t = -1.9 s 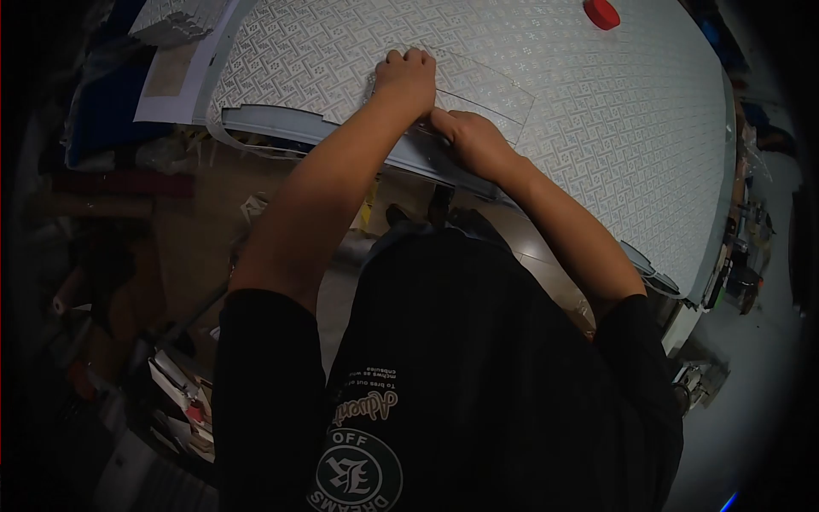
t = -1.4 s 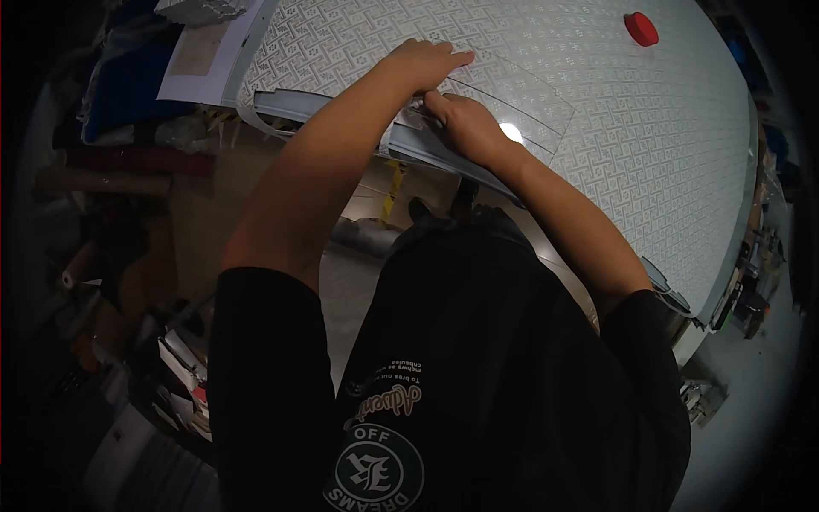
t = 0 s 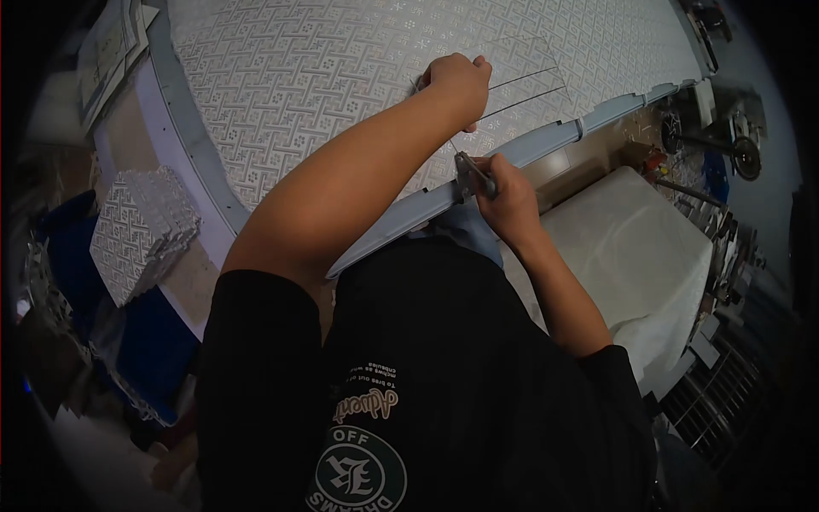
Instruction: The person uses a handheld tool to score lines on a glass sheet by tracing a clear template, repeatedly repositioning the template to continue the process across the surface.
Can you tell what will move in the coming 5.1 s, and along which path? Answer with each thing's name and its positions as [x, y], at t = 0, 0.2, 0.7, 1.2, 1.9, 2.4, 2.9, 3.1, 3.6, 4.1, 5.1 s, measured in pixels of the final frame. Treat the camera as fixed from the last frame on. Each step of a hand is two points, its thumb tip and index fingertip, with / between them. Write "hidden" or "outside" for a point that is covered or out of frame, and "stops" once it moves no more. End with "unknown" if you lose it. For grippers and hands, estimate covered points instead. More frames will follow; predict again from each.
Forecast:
clear template with two black lines: [499, 93] [500, 92] [495, 84] [490, 83] [502, 69] [499, 71] [484, 75] [464, 30] [465, 13] [456, 7] [451, 7]
gray handheld cutting tool: [475, 174] [469, 169] [441, 117] [428, 94] [451, 70] [469, 86] [523, 102] [503, 58] [533, 18] [530, 12] [531, 8]
left hand: [469, 133]/[474, 66] [466, 124]/[477, 59] [439, 84]/[460, 68] [445, 71]/[470, 63] [460, 65]/[456, 57] [458, 69]/[455, 64] [412, 87]/[414, 57] [378, 45]/[383, 19] [429, 66]/[401, 32] [432, 60]/[402, 30] [427, 57]/[401, 37]
right hand: [473, 179]/[481, 170] [466, 169]/[474, 163] [439, 125]/[447, 116] [423, 100]/[431, 87] [450, 77]/[458, 62] [458, 88]/[470, 82] [511, 112]/[518, 88] [493, 74]/[498, 48] [527, 42]/[531, 23] [523, 35]/[529, 19] [524, 32]/[522, 21]

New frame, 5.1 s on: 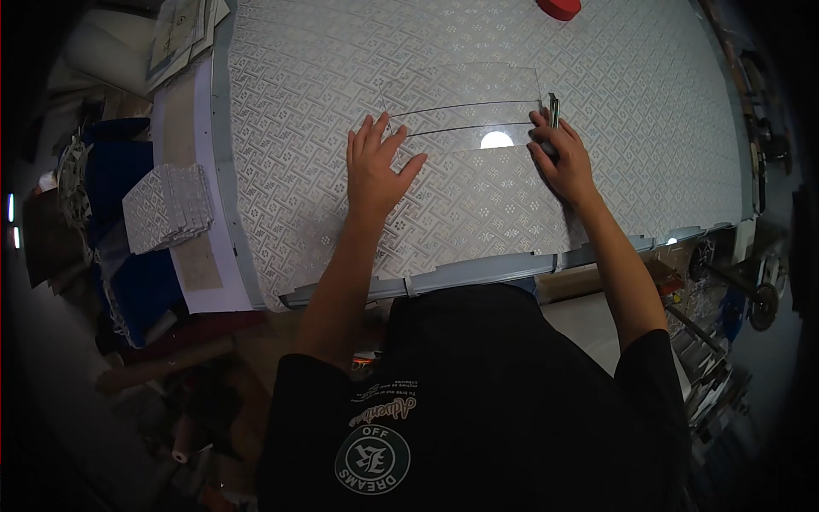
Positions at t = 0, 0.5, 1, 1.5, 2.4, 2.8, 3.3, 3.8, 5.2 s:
gray handheld cutting tool: [552, 123] [552, 122] [551, 124] [552, 123] [552, 123] [553, 121] [553, 122] [553, 123] [585, 157]
right hand: [535, 148]/[537, 136] [534, 148]/[538, 135] [534, 147]/[538, 136] [534, 147]/[537, 135] [534, 146]/[539, 135] [533, 146]/[538, 133] [534, 146]/[538, 133] [534, 146]/[539, 134] [565, 150]/[577, 139]

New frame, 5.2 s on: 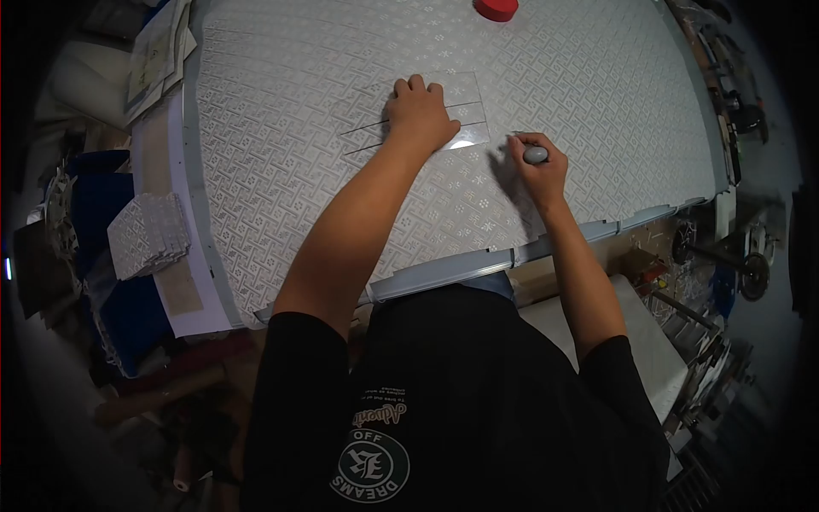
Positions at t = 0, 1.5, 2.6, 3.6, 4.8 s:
gray handheld cutting tool: [530, 150] [497, 111] [476, 62] [463, 75] [364, 76]
left hand: [454, 127]/[431, 93] [466, 130]/[444, 79] [462, 133]/[443, 84] [462, 132]/[442, 81] [463, 134]/[425, 85]
right hand: [509, 145]/[520, 134] [489, 111]/[501, 108] [477, 72]/[479, 62] [454, 76]/[467, 71] [367, 85]/[363, 74]

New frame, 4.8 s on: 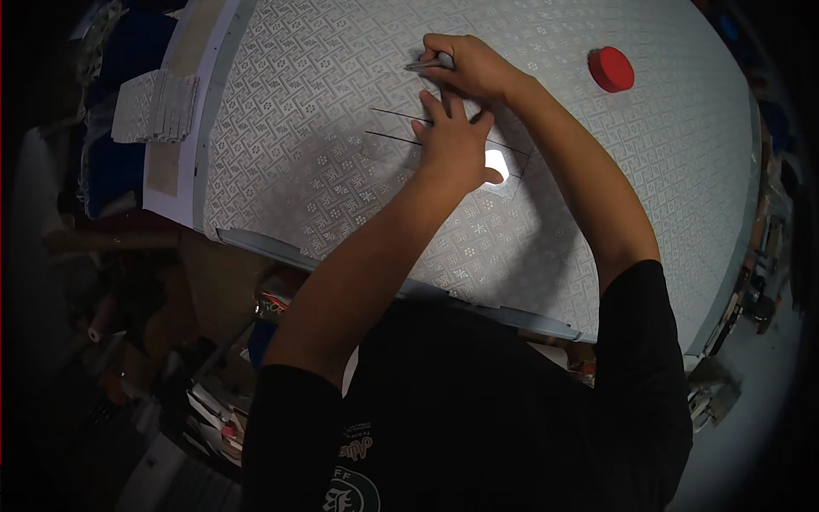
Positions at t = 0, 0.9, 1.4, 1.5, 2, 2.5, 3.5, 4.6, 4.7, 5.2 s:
gray handheld cutting tool: [431, 63] [424, 62] [400, 65] [399, 65] [507, 53] [534, 212] [484, 193] [381, 157] stops
left hand: [493, 177]/[488, 107] [491, 177]/[484, 109] [493, 180]/[481, 117] [495, 178]/[480, 117] [482, 172]/[476, 104] [475, 162]/[455, 93] [449, 159]/[443, 95] [388, 104]/[411, 81] [387, 107]/[409, 80] [386, 129]/[410, 81]
right hand: [429, 74]/[431, 61] [421, 71]/[426, 58] [392, 74]/[398, 61] [392, 73]/[398, 60] [493, 60]/[502, 51] [530, 223]/[535, 212] [482, 198]/[485, 188] [379, 167]/[378, 153] stops

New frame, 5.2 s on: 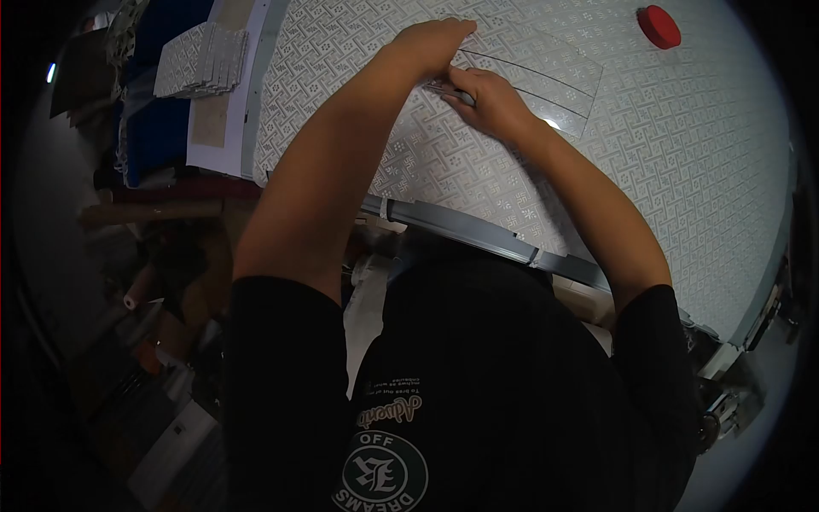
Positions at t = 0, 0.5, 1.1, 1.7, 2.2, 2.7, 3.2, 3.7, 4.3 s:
clear template with two black lines: [527, 73] [511, 69] [513, 70] [521, 75] [525, 78] [525, 78] [523, 79] [474, 64] [344, 122]
gray handheld cutting tool: [450, 92] [439, 102] [430, 98] [442, 34] [447, 26] [475, 23] [477, 30] [484, 131] [447, 131]
left hand: [450, 67]/[473, 23] [460, 79]/[490, 30] [465, 70]/[502, 38] [471, 62]/[508, 38] [474, 63]/[508, 43] [481, 61]/[514, 45] [477, 58]/[508, 43] [434, 55]/[459, 36] [289, 135]/[292, 111]
right hand: [447, 99]/[449, 86] [433, 107]/[441, 95] [422, 98]/[433, 94] [435, 37]/[446, 32] [437, 29]/[452, 21] [467, 23]/[483, 18] [469, 25]/[484, 22] [472, 124]/[484, 122] [434, 134]/[442, 119]

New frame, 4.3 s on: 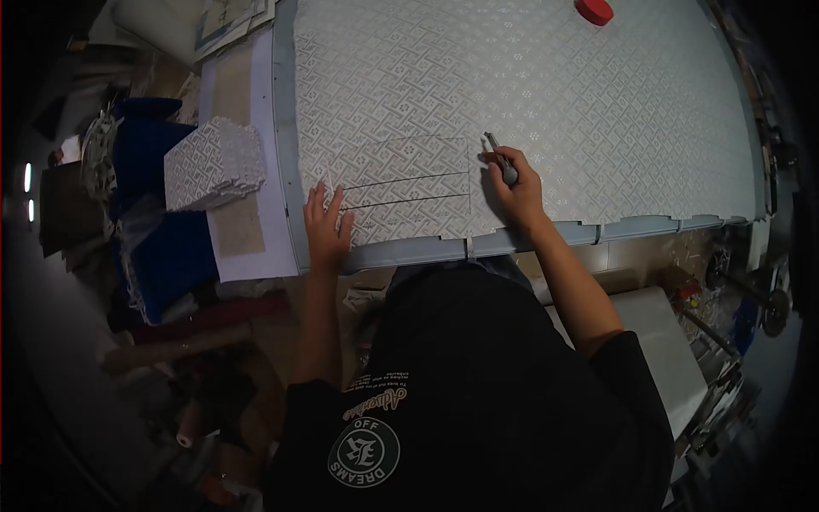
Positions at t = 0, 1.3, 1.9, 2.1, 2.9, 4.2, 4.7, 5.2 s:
gray handheld cutting tool: [500, 159] [465, 209] [463, 210] [464, 210] [466, 208] [483, 229] [485, 237] [473, 240]
left hand: [346, 213]/[341, 189] [359, 238]/[343, 214] [358, 238]/[342, 216] [358, 238]/[342, 216] [358, 238]/[342, 215] [352, 227]/[338, 212] [440, 211]/[429, 160] [444, 215]/[432, 158]
right hand: [490, 166]/[492, 150] [441, 227]/[446, 197] [439, 226]/[446, 203] [440, 226]/[449, 212] [440, 227]/[452, 215] [466, 224]/[481, 213] [475, 238]/[486, 230] [468, 241]/[477, 235]

